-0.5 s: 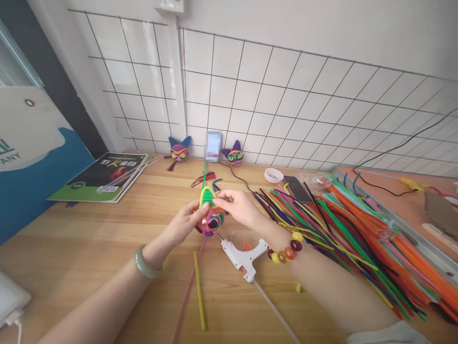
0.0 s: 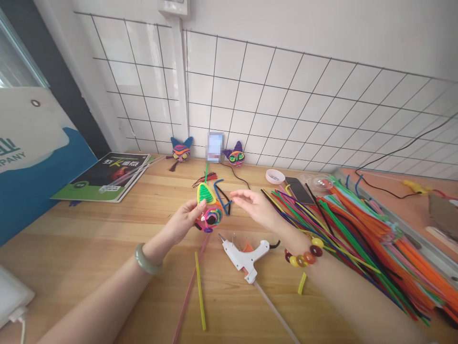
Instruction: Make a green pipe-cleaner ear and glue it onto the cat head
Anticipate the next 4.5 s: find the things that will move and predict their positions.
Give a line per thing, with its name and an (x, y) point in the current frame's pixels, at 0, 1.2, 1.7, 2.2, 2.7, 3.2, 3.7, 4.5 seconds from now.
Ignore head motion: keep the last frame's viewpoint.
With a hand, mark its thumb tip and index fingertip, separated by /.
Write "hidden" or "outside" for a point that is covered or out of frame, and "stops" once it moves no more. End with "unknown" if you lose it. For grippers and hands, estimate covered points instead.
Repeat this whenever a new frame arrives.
pipe-cleaner cat head with green and yellow ear: (208, 209) (205, 204) (213, 214) (216, 218) stops
white hot glue gun: (245, 258) (263, 225) (260, 228) stops
left hand: (207, 203)/(215, 207) (205, 204)/(211, 200) (213, 214)/(220, 207) (214, 218)/(220, 209) stops
right hand: (234, 200)/(229, 196) (259, 235)/(256, 232) (255, 237)/(251, 234) (255, 239)/(260, 246) (256, 240)/(259, 245) (256, 241)/(257, 245) (257, 241)/(260, 247) (257, 242)/(262, 249)

